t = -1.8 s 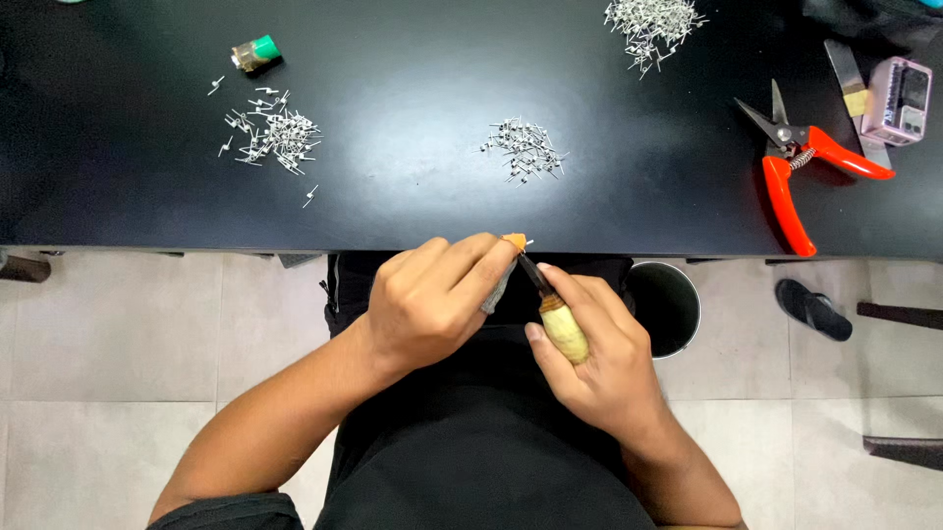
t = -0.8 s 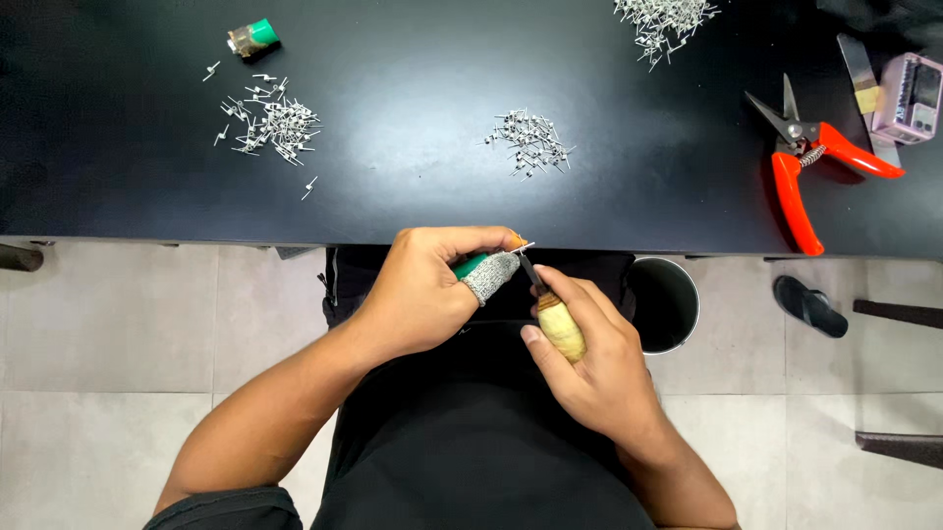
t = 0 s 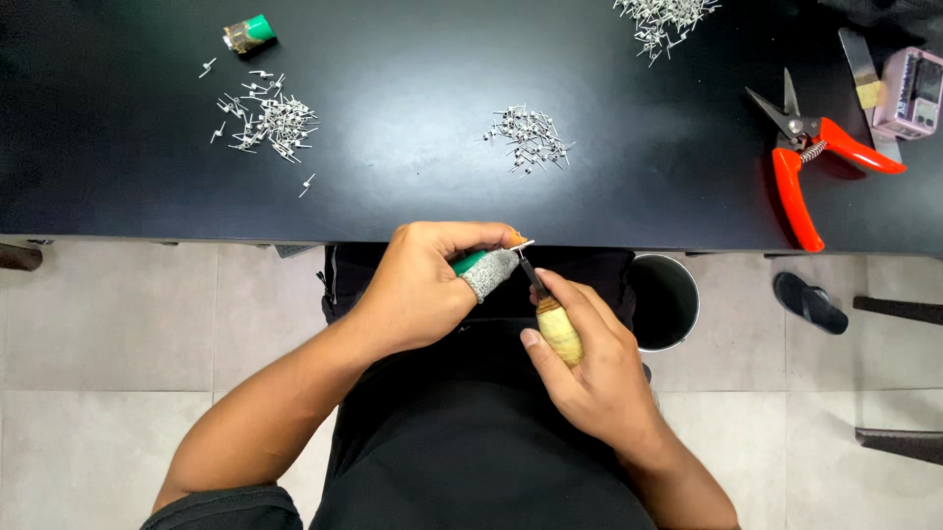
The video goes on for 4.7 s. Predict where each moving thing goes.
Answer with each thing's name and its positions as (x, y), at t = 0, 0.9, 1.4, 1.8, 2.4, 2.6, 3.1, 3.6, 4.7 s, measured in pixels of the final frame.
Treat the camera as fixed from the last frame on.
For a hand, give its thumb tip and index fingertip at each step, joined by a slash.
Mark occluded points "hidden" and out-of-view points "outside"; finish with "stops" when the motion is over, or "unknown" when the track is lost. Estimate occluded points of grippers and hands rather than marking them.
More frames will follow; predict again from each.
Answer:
scraping knife with yellow wrapped handle: (553, 321) (608, 153) (604, 119) (643, 217) (560, 308) (554, 314) (550, 310) (551, 316) (546, 321)
green-handled pin tool: (467, 262) (255, 148) (406, 219) (495, 267) (460, 263) (464, 268) hidden hidden (465, 269)
small silver metal part: hidden hidden hidden (552, 244) (514, 231) (517, 235) (521, 234) (521, 242) (526, 249)
left hand: (502, 265)/(525, 248) (260, 156)/(272, 83) (454, 209)/(461, 179) (539, 264)/(552, 241) (515, 250)/(519, 227) (518, 260)/(520, 235) (494, 247)/(516, 237) (495, 253)/(515, 241) (510, 266)/(526, 246)
right hand: (531, 330)/(538, 274) (582, 165)/(593, 149) (563, 137)/(578, 113) (569, 239)/(599, 191) (531, 321)/(544, 255) (518, 325)/(536, 263) (525, 317)/(534, 264) (528, 319)/(533, 266) (522, 330)/(529, 277)

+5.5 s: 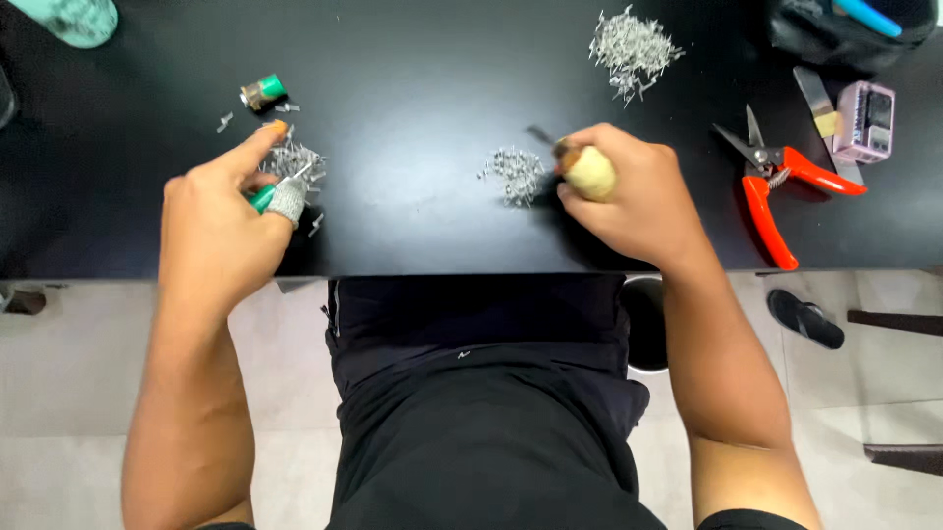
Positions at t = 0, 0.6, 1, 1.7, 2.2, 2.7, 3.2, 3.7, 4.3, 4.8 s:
scraping knife with yellow wrapped handle: (584, 168) (600, 183) (513, 169) (642, 209) (596, 301) (547, 342) (545, 338) (544, 343) stops
green-handled pin tool: (264, 197) (386, 218) (371, 215) (456, 299) (489, 326) (463, 303) hidden hidden (455, 302) (455, 295)
small silver metal part: hidden hidden hidden hidden (545, 306) (511, 271) (514, 269) (515, 274) (514, 277) (507, 269)
left hand: (266, 205)/(284, 129) (416, 203)/(421, 168) (406, 194)/(404, 160) (501, 285)/(509, 267) (532, 318)/(546, 303) (511, 294)/(514, 271) (491, 278)/(511, 269) (482, 288)/(504, 276) (502, 294)/(515, 281) (498, 284)/(511, 266)
right hand: (567, 190)/(564, 159) (591, 210)/(563, 170) (513, 188)/(494, 162) (580, 232)/(609, 184) (537, 309)/(563, 275) (519, 350)/(527, 296) (524, 347)/(527, 296) (522, 348)/(525, 296) (523, 346)/(526, 295) (527, 357)/(528, 301)

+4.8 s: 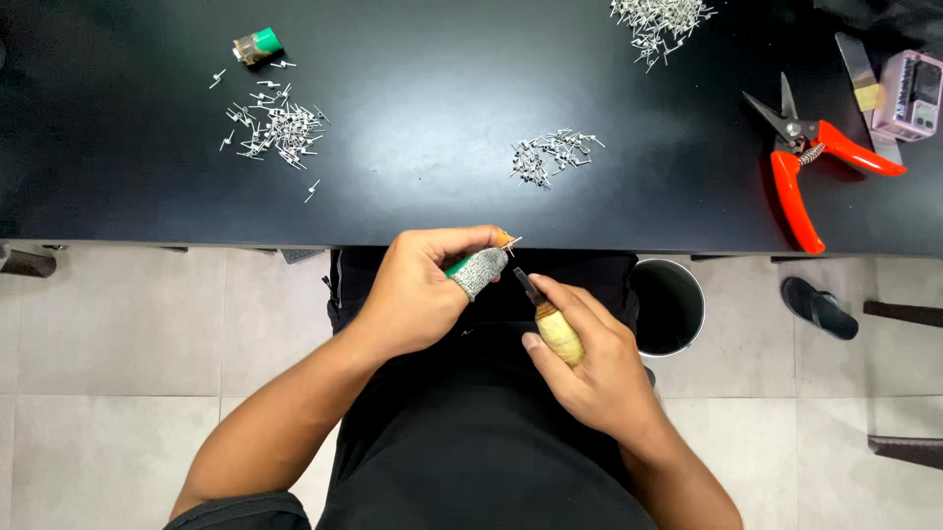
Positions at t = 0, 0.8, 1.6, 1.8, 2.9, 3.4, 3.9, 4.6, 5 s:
scraping knife with yellow wrapped handle: (554, 325) (561, 319) (549, 323) (550, 324) (600, 357) (574, 359) (701, 158) (679, 126) (635, 233)
green-handled pin tool: (457, 268) (457, 280) (479, 302) (483, 307) hidden hidden (308, 180) (449, 250) (451, 256)
small silver metal part: (513, 243) (507, 244) (504, 259) (504, 262) (487, 391) (484, 380) hidden hidden hidden
left hand: (502, 258)/(517, 239) (500, 269)/(504, 242) (498, 274)/(492, 253) (495, 269)/(503, 263) (472, 409)/(467, 389) (459, 399)/(447, 394) (343, 150)/(333, 125) (486, 233)/(498, 212) (512, 252)/(547, 244)
right hand: (530, 335)/(533, 277) (537, 331)/(538, 273) (528, 334)/(529, 279) (530, 332)/(528, 278) (576, 348)/(548, 357) (563, 354)/(549, 343) (639, 188)/(690, 108) (606, 152)/(628, 116) (563, 243)/(597, 205)

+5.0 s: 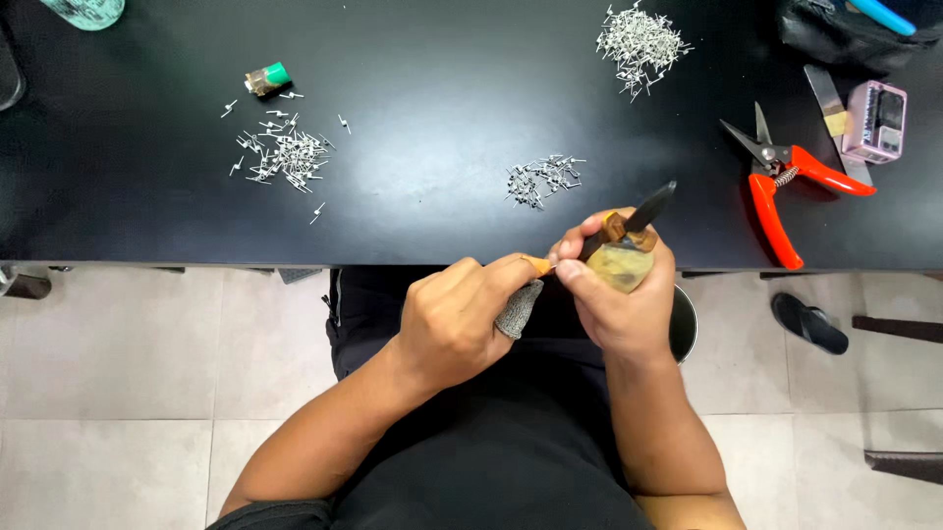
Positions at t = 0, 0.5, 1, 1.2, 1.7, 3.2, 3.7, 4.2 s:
scraping knife with yellow wrapped handle: (623, 255) (550, 320) (546, 329) (544, 327) (539, 327) (541, 335) (546, 333) (550, 337)
green-handled pin tool: (449, 278) (451, 285) (457, 293) hidden hidden (457, 291) (466, 291) (471, 304)
small silver metal part: (553, 268) (500, 253) (509, 262) (510, 254) (506, 251) (509, 265) (501, 260) (507, 272)
left hand: (507, 274)/(541, 266) (500, 275)/(504, 251) (504, 282)/(511, 258) (483, 268)/(505, 257) (467, 269)/(501, 250) (465, 299)/(508, 271) (475, 279)/(500, 268) (491, 273)/(502, 276)
right hand: (556, 265)/(587, 229) (522, 331)/(532, 265) (518, 339)/(523, 282) (523, 336)/(526, 281) (517, 331)/(522, 279) (520, 346)/(521, 291) stops

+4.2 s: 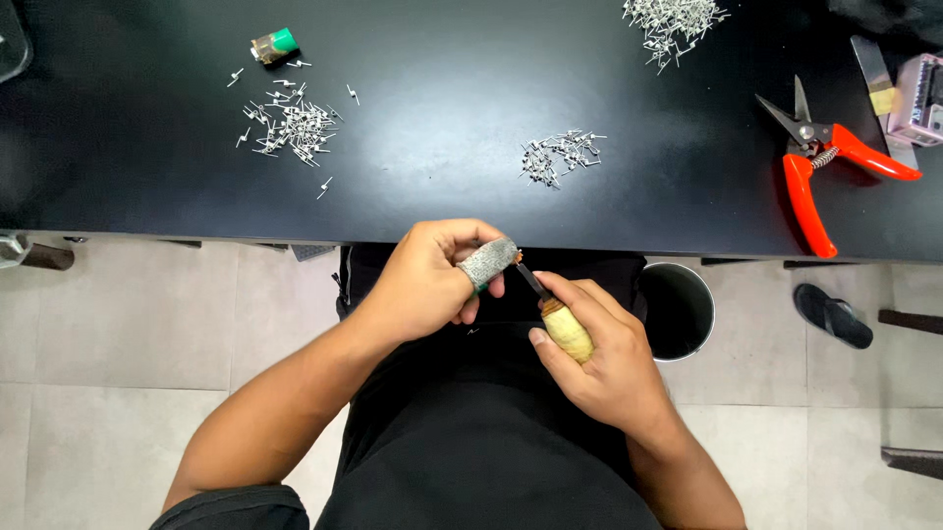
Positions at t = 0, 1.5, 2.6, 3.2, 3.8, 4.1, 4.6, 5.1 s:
scraping knife with yellow wrapped handle: (561, 322) (557, 323) (569, 321) (564, 321) (549, 320) (589, 325) (573, 356) (565, 356)
small silver metal part: (519, 253) (525, 255) (517, 245) (512, 255) (499, 252) (495, 289) (482, 389) (483, 375)
left hand: (502, 255)/(514, 258) (513, 279)/(524, 256) (507, 274)/(516, 245) (486, 270)/(506, 256) (494, 267)/(499, 256) (481, 326)/(493, 305) (472, 413)/(473, 397) (473, 387)/(470, 378)
right hand: (535, 332)/(537, 276) (532, 334)/(537, 277) (545, 336)/(548, 278) (541, 334)/(541, 276) (537, 326)/(532, 274) (577, 320)/(563, 289) (573, 341)/(537, 356) (571, 355)/(536, 346)

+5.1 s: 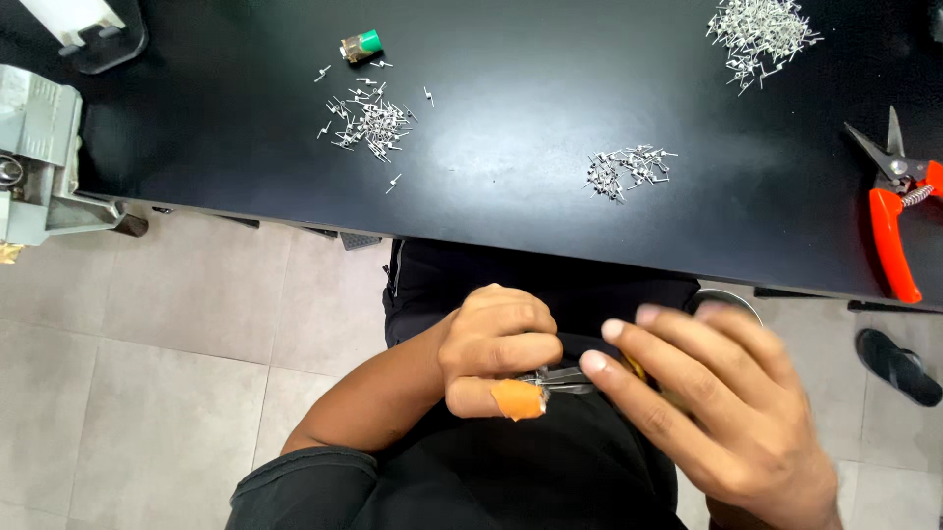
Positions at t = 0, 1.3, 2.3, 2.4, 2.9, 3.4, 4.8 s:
scraping knife with yellow wrapped handle: (634, 371) (783, 182) (783, 182) (783, 182) (783, 182) (769, 180) (714, 257)
green-handled pin tool: hidden (557, 292) (559, 299) (560, 299) (357, 151) (321, 146) hidden
red-handled snips: (908, 190) (778, 307) (602, 300) (604, 297) (937, 183) (925, 170) (925, 170)
left hand: (529, 390)/(525, 381) (563, 234)/(575, 229) (572, 247)/(578, 238) (570, 243)/(578, 235) (394, 120)/(398, 110) (352, 135)/(347, 97) (582, 256)/(623, 255)
right hand: (631, 372)/(595, 357) (771, 321)/(822, 242) (587, 332)/(609, 257) (594, 333)/(612, 256) (907, 207)/outside (738, 193)/(759, 138) (637, 252)/(675, 220)

